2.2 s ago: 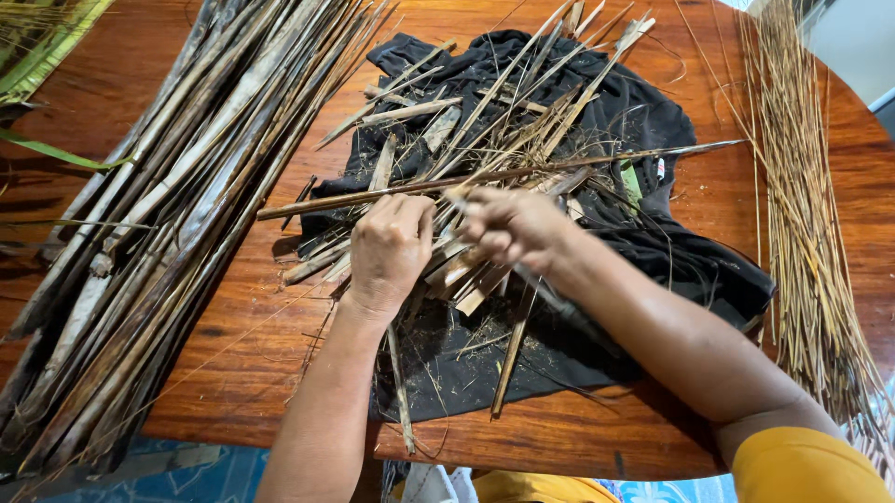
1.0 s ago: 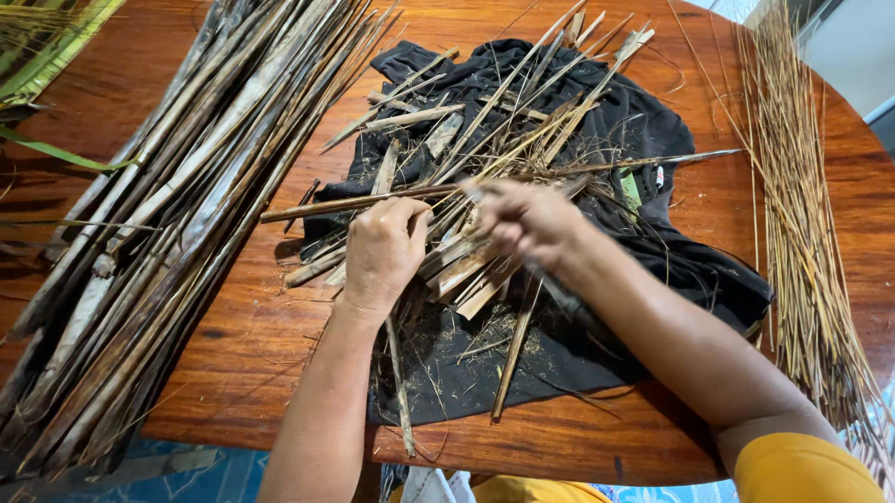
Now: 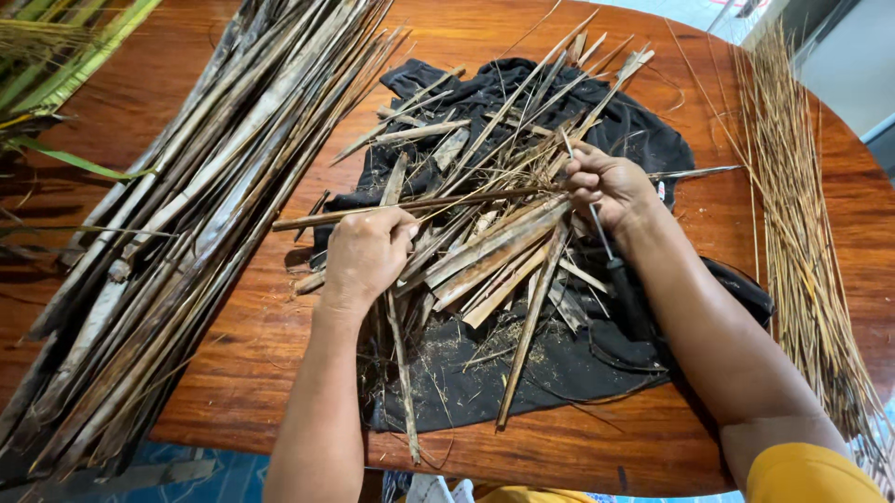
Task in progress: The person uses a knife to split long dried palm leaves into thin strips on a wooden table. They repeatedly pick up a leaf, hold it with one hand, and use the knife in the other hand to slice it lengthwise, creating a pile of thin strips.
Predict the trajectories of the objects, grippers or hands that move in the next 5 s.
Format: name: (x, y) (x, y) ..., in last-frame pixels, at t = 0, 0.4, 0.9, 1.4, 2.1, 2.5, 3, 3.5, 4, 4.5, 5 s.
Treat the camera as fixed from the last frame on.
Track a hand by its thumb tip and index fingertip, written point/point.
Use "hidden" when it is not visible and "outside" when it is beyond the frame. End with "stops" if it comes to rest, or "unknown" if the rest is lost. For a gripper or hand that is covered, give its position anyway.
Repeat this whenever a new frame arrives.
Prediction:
knife with black handle: (607, 246) (542, 289) (553, 287) (539, 294) (565, 266) (531, 304) (581, 252) (540, 293) (542, 291) (559, 256) (551, 262)
thin golden palm midrib: (413, 224) (414, 237) (408, 239) (405, 240) (398, 253) (392, 257) (395, 249) (402, 252) (391, 254) (393, 250) (397, 245)
left hand: (412, 227)/(415, 229) (440, 226)/(443, 228) (438, 228)/(440, 232) (428, 221)/(428, 223) (441, 229)/(441, 245) (431, 223)/(430, 237) (434, 221)/(434, 231) (453, 229)/(451, 242) (431, 217)/(435, 232) (433, 218)/(436, 230) (441, 220)/(441, 225)
right hand: (572, 157)/(567, 144) (487, 212)/(479, 196) (498, 217)/(481, 190) (482, 226)/(470, 214) (525, 183)/(517, 175) (474, 235)/(456, 226) (554, 168)/(537, 156) (485, 213)/(476, 217) (487, 207)/(478, 205) (534, 173)/(516, 169) (521, 172)/(512, 167)

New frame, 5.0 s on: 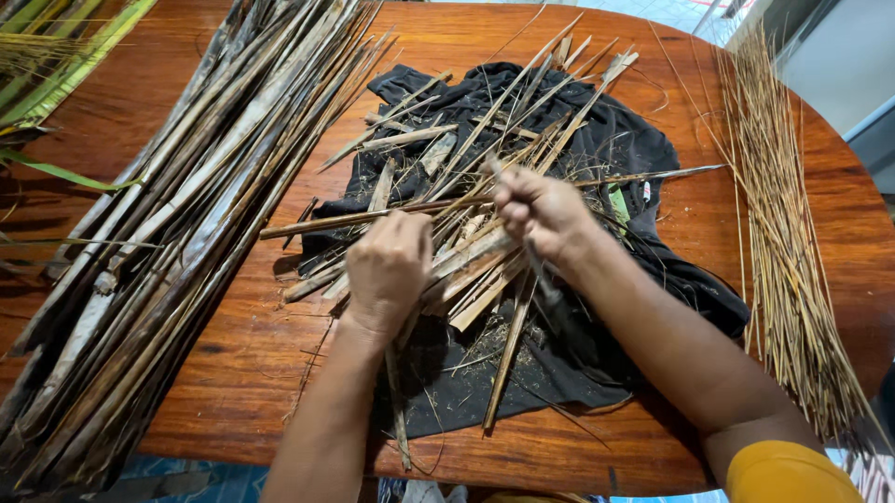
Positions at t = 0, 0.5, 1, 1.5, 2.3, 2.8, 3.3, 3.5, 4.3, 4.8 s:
knife with black handle: (538, 268) (534, 293) (520, 306) (547, 283) (563, 271) (520, 300) stops
thin golden palm midrib: (385, 254) (381, 256) (382, 257) (383, 258) (384, 245) (390, 247) (395, 240) (394, 239) (393, 240) (400, 228)
left hand: (428, 229)/(428, 234) (426, 232)/(427, 236) (425, 230)/(424, 239) (425, 228)/(426, 235) (402, 218)/(405, 218) (404, 227)/(411, 219) (406, 227)/(413, 221) (409, 230)/(414, 222) (410, 230)/(415, 225) (414, 222)/(413, 221)
right hand: (506, 179)/(498, 174) (478, 210)/(473, 205) (460, 232)/(446, 220) (495, 209)/(475, 180) (529, 166)/(514, 172) (460, 237)/(452, 234) (458, 234)/(454, 238) (458, 234)/(454, 241) (455, 239)/(453, 245) (462, 239)/(449, 224)

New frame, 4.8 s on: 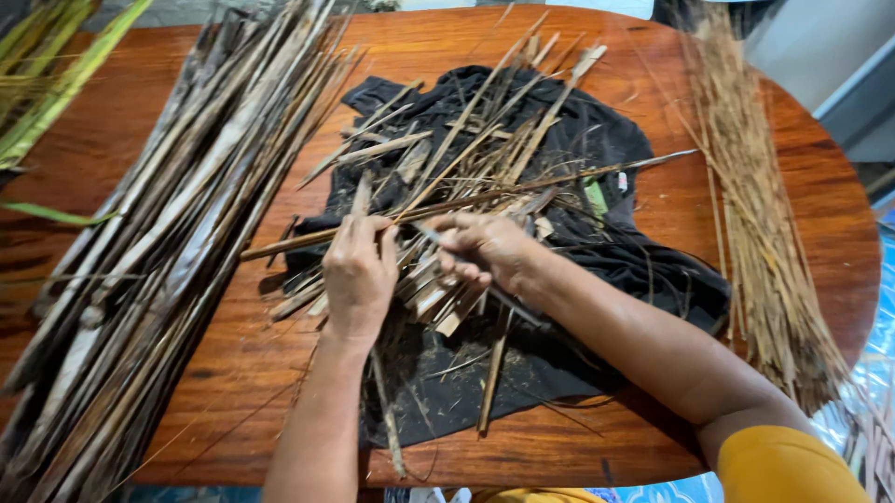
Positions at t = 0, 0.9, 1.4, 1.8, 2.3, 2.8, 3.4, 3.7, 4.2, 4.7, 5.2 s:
knife with black handle: (505, 298) (517, 298) (577, 239) (609, 221) (506, 286) (517, 277) (502, 292) (544, 248) (538, 270) (507, 295) (556, 255)
thin golden palm midrib: (378, 235) (392, 235) (380, 233) (391, 200) (407, 231) (410, 229) (416, 234) (409, 233) (410, 233) (411, 236) (419, 223)
left hand: (392, 228)/(390, 227) (405, 236)/(404, 234) (368, 223)/(369, 228) (308, 225)/(302, 221) (405, 238)/(404, 239) (409, 236)/(409, 236) (414, 239)/(410, 246) (406, 236)/(404, 242) (410, 240)/(407, 244) (407, 236)/(406, 239) (416, 240)/(413, 240)
right hand: (440, 241)/(427, 227) (453, 220)/(436, 208) (537, 129)/(525, 116) (601, 94)/(581, 87) (446, 221)/(436, 219) (458, 203)/(449, 199) (442, 231)/(435, 232) (508, 156)/(504, 162) (473, 197)/(458, 186) (441, 240)/(427, 226) (508, 158)/(508, 144)

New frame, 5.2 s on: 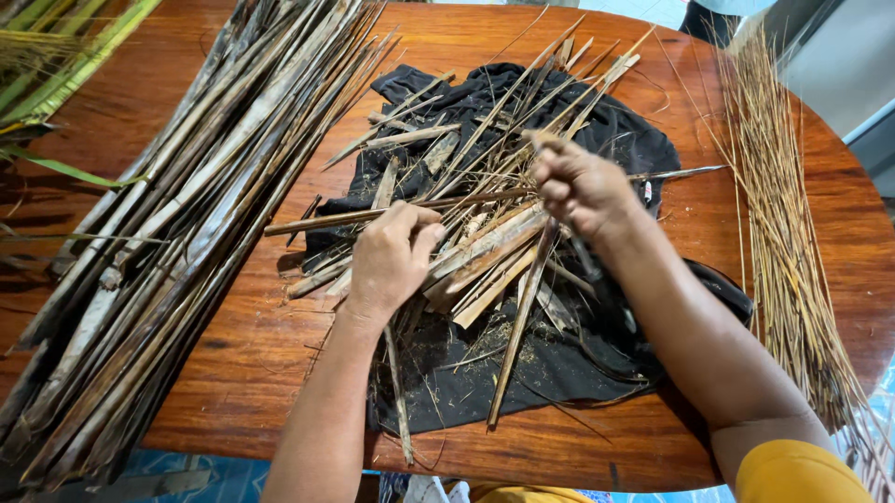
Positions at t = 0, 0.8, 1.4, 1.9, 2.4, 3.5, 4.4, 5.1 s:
knife with black handle: (583, 254) (578, 256) (546, 277) (546, 277) (546, 277) (529, 263) (536, 269) (537, 269)
thin golden palm midrib: (447, 212) (440, 211) (421, 202) (523, 175) hidden hidden hidden hidden
long folded brown leaf strip: (489, 197) (489, 197) (489, 197) (488, 196) (487, 199) (490, 196) (499, 189) (467, 136)
left hand: (443, 229)/(440, 228) (426, 227)/(424, 223) (402, 208)/(404, 202) (406, 204)/(401, 192) (279, 176)/(260, 161) (296, 238)/(275, 217) (349, 254)/(372, 235) (358, 235)/(356, 217)
right hand: (541, 154)/(543, 141) (536, 160)/(533, 157) (493, 204)/(498, 201) (543, 153)/(510, 153) (851, 195)/(843, 196) (491, 259)/(509, 244) (500, 259)/(509, 243) (499, 252)/(503, 243)

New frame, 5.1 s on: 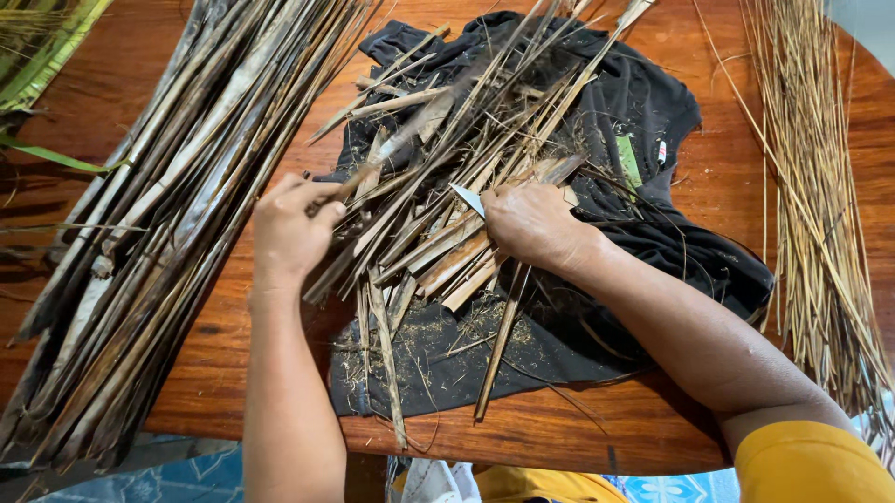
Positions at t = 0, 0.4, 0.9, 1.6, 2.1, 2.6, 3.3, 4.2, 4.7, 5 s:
knife with black handle: (529, 243) (525, 235) (527, 245) (530, 233) (519, 221) (524, 210) (530, 208) (523, 223) (517, 216) (516, 218)
long folded brown leaf strip: (454, 98) (447, 141) stops
dark brown dried palm leaf: hidden hidden (258, 205) (248, 215) (237, 207) (235, 203) (239, 208) (343, 140) (451, 161) (461, 168)
small bunch of dried palm leaves: hidden (226, 214) (233, 241) (230, 248) (220, 237) (222, 236) (248, 229) (273, 203) stops
left hand: (344, 211)/(340, 192) (331, 188)/(324, 185) (243, 231)/(233, 229) (242, 236)/(236, 230) (253, 199)/(228, 196) (242, 192)/(219, 193) (230, 203)/(217, 201) (340, 161)/(333, 152) (429, 204)/(427, 202) (440, 211)/(445, 209)
right hand: (492, 224)/(498, 214) (492, 230)/(502, 211) (492, 225)/(496, 204) (480, 202)/(486, 195) (471, 204)/(471, 200) (468, 198)/(463, 198) (473, 201)/(464, 200) (477, 197)/(458, 173) (482, 186)/(465, 159) (474, 178)/(474, 180)

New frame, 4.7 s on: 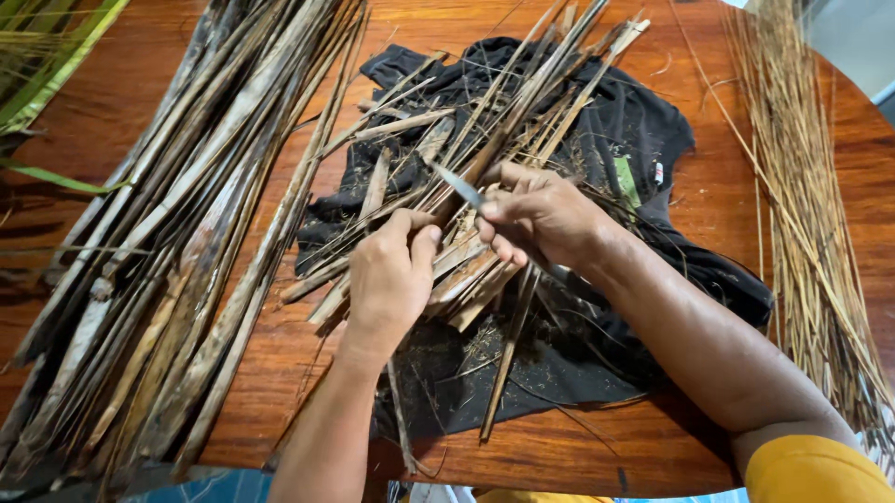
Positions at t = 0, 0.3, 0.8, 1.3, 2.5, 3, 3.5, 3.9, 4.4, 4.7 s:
knife with black handle: (524, 247) (526, 248) (523, 261) (519, 278) (616, 218) (646, 193) (702, 163) (677, 210) (528, 277) (526, 283)
dark brown dried palm leaf: (454, 189) (464, 196) (472, 176) (471, 187) (456, 197) (472, 232) (451, 199) (442, 203) (439, 220) (440, 225)
left hand: (433, 231)/(430, 228) (444, 238)/(448, 235) (428, 233)/(436, 232) (422, 240)/(445, 225) (388, 246)/(392, 258) (248, 231)/(272, 221) (344, 205)/(342, 211) (421, 219)/(418, 217) (427, 222)/(427, 226) (437, 227)/(436, 230)
right hand: (485, 213)/(468, 186) (478, 205)/(478, 208) (464, 221)/(479, 218) (454, 251)/(426, 225) (595, 112)/(607, 93) (666, 109)/(673, 96) (618, 119)/(577, 101) (571, 143)/(535, 109) (463, 227)/(443, 205) (459, 232)/(440, 207)

